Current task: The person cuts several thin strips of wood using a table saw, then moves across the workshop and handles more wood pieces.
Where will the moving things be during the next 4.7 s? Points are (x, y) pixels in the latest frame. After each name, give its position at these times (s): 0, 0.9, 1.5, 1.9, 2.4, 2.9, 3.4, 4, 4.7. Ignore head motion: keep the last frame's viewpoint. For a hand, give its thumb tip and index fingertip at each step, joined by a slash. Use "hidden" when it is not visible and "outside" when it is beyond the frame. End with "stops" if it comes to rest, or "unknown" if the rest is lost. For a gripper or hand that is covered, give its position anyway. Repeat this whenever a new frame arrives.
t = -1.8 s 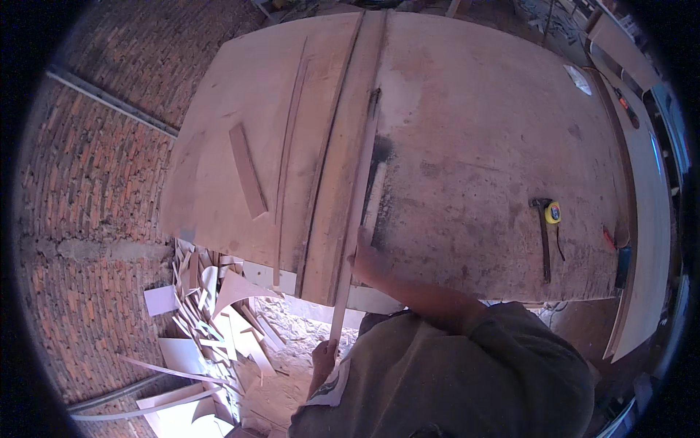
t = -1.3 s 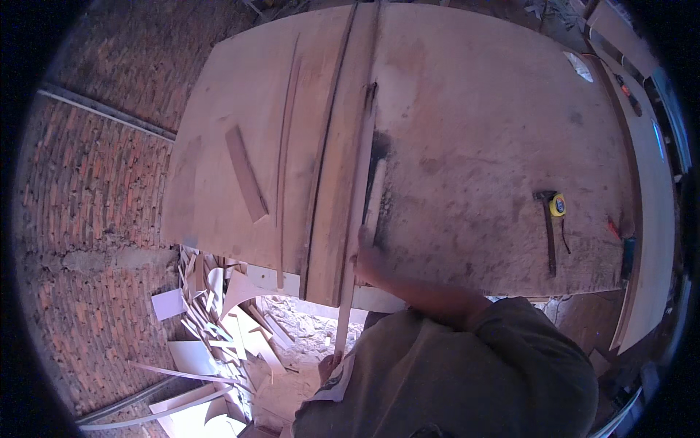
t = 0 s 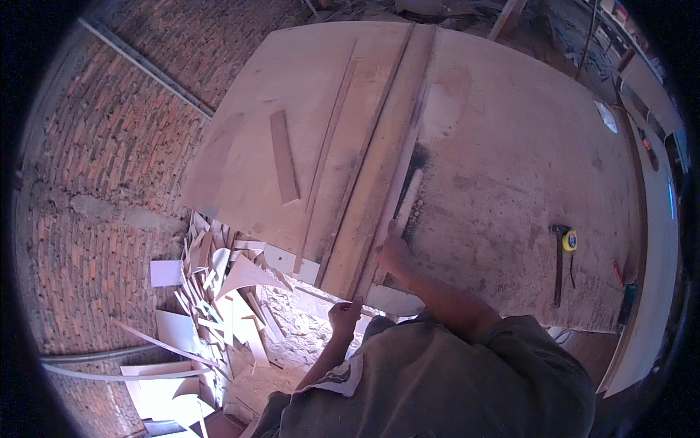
long thin wood strip: (398, 184) (398, 188) (400, 173) (408, 155) (414, 133) (422, 119) (425, 115) (422, 107) (394, 223)
left hand: (360, 299)/(355, 307) (354, 320)/(361, 304) (357, 294)/(366, 275) (364, 275)/(372, 258) (374, 246)/(382, 227) (391, 215)/(401, 199) (396, 204)/(402, 192) (387, 203)/(395, 183) (316, 195)/(321, 171)
right hand: (379, 246)/(397, 220) (380, 249)/(398, 224) (385, 219)/(395, 192) (393, 204)/(405, 182) (383, 233)/(387, 216) (400, 200)/(405, 185) (405, 192)/(408, 185) (396, 167)/(396, 170) (517, 270)/(490, 275)

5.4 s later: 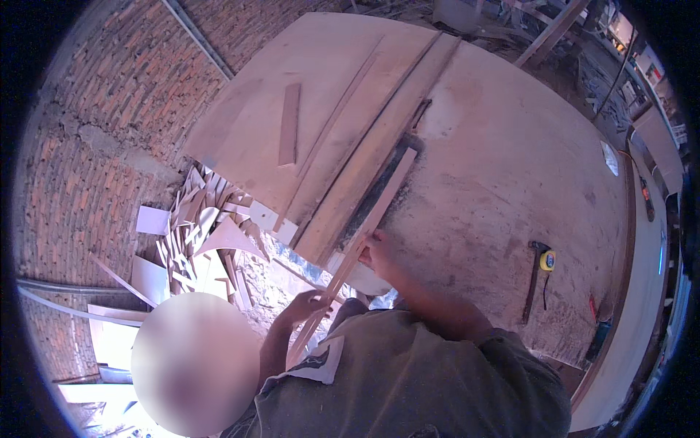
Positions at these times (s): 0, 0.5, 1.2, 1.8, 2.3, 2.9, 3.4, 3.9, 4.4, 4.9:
long thin wood strip: (357, 247) (341, 261) (342, 246) (359, 213) (371, 196) (361, 213) (368, 198) (378, 180) (383, 171) (394, 167)
left hand: (329, 300)/(330, 299) (318, 326)/(312, 332) (302, 334)/(299, 343) (305, 316)/(303, 328) (315, 297)/(309, 307) (307, 315)/(301, 326) (315, 295)/(313, 308) (320, 284)/(320, 294) (324, 278)/(324, 285) (324, 271)/(325, 279)
right hand: (362, 234)/(362, 233) (367, 217)/(375, 208) (357, 230)/(377, 207) (362, 213)/(387, 189) (365, 203)/(387, 181) (344, 240)/(366, 219) (364, 213)/(385, 191) (372, 197)/(392, 169) (380, 187)/(400, 166) (376, 180)/(391, 163)

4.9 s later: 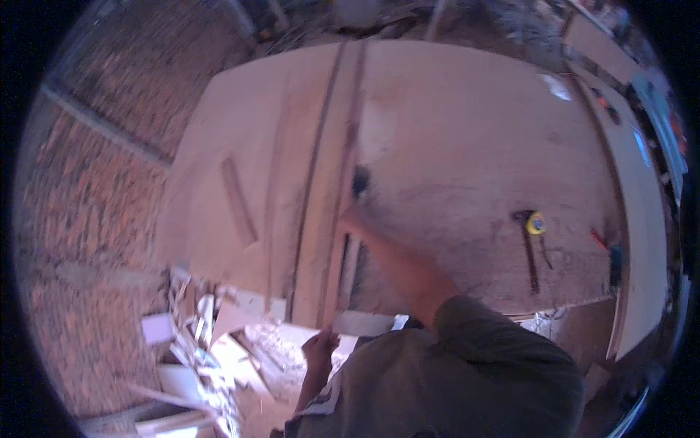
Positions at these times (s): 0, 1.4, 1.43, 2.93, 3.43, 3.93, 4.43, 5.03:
long thin wood strip: (345, 208) (269, 245) stops
narrow wood sliver: hidden (336, 267) (333, 266) (303, 337) stops
left hand: (327, 329)/(331, 334) (323, 359)/(313, 353) (326, 364)/(319, 359) outside outside outside outside outside
right hand: (336, 222)/(342, 198) (289, 287)/(291, 272) (287, 294)/(288, 279) (285, 413)/(281, 409) outside outside outside outside

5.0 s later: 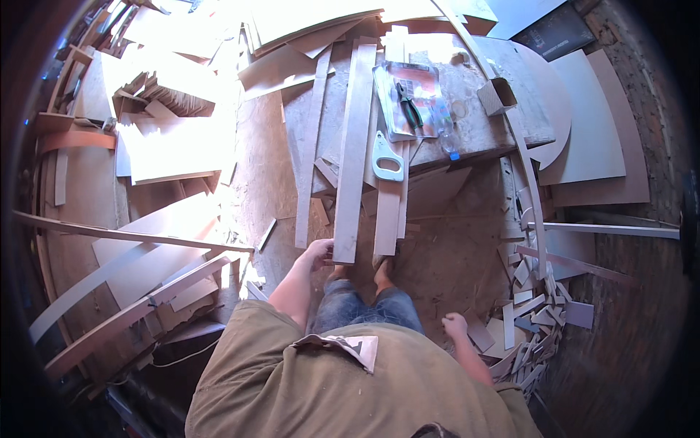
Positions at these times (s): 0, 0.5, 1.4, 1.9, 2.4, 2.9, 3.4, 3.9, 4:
long wide plywood slat: (353, 148) (333, 150) (489, 373) (514, 417) outside outside stops
left hand: (334, 239)/(340, 245) (316, 229)/(311, 231) (405, 285)/(401, 277) (445, 397)/(445, 388) (415, 437)/(428, 430) outside outside stops
right hand: (439, 319)/(443, 316) (399, 330)/(402, 326) (364, 378)/(366, 376) (340, 407)/(338, 406) outside outside stops

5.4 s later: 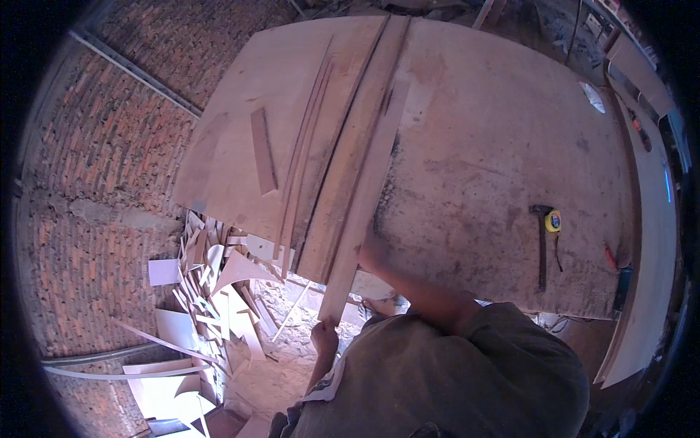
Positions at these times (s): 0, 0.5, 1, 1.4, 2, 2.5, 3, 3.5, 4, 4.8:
long wide plywood slat: (367, 197) (370, 179) (372, 172) (373, 173) (384, 127) (387, 117) (394, 96) (397, 88) (402, 74) (404, 72)
left hand: (330, 317)/(332, 329) (337, 285)/(341, 298) (335, 287)/(329, 291) (315, 279)/(309, 277) (320, 272)/(315, 268) (324, 268)/(320, 266) (299, 241)/(297, 240) (289, 180)/(288, 179) (368, 61)/(371, 58) (393, 68)/(393, 64)
right hand: (358, 243)/(375, 215) (364, 208)/(376, 176) (356, 276)/(361, 247) (353, 276)/(362, 247) (367, 222)/(378, 195) (373, 207)/(382, 187) (380, 179)/(391, 166) (386, 167)/(392, 156) (391, 148)/(396, 135) (395, 133)/(399, 123)

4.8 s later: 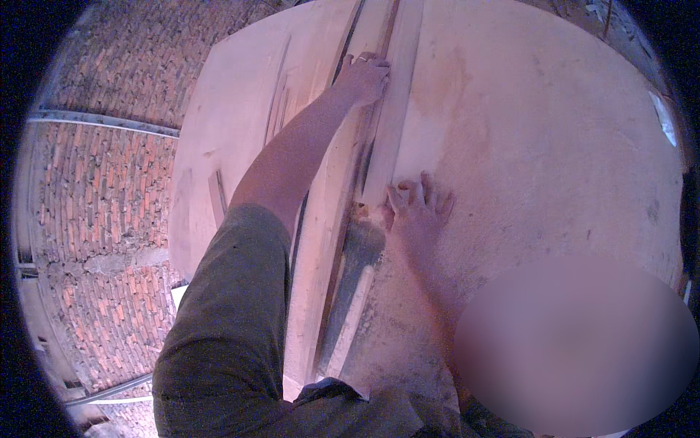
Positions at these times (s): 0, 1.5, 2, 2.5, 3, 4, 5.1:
long wide plywood slat: (398, 93) (429, 42) (442, 41) (459, 24) (483, 182) (373, 335) (348, 330)
long thin wood strip: hidden (368, 62) (376, 47) outside (283, 81) (259, 217) (259, 217)
left hand: (384, 78)/(385, 68) (382, 41)/(384, 30) (387, 41)/(386, 31) (260, 77)/(259, 46) (231, 248)/(222, 241) (322, 412)/(325, 407) (326, 403)/(326, 405)
right hand: (387, 208)/(394, 189) (420, 96)/(437, 84) (428, 93)/(444, 87) (444, 101)/(463, 93) (451, 320)/(471, 301) (382, 340)/(393, 321) (353, 338)/(367, 307)

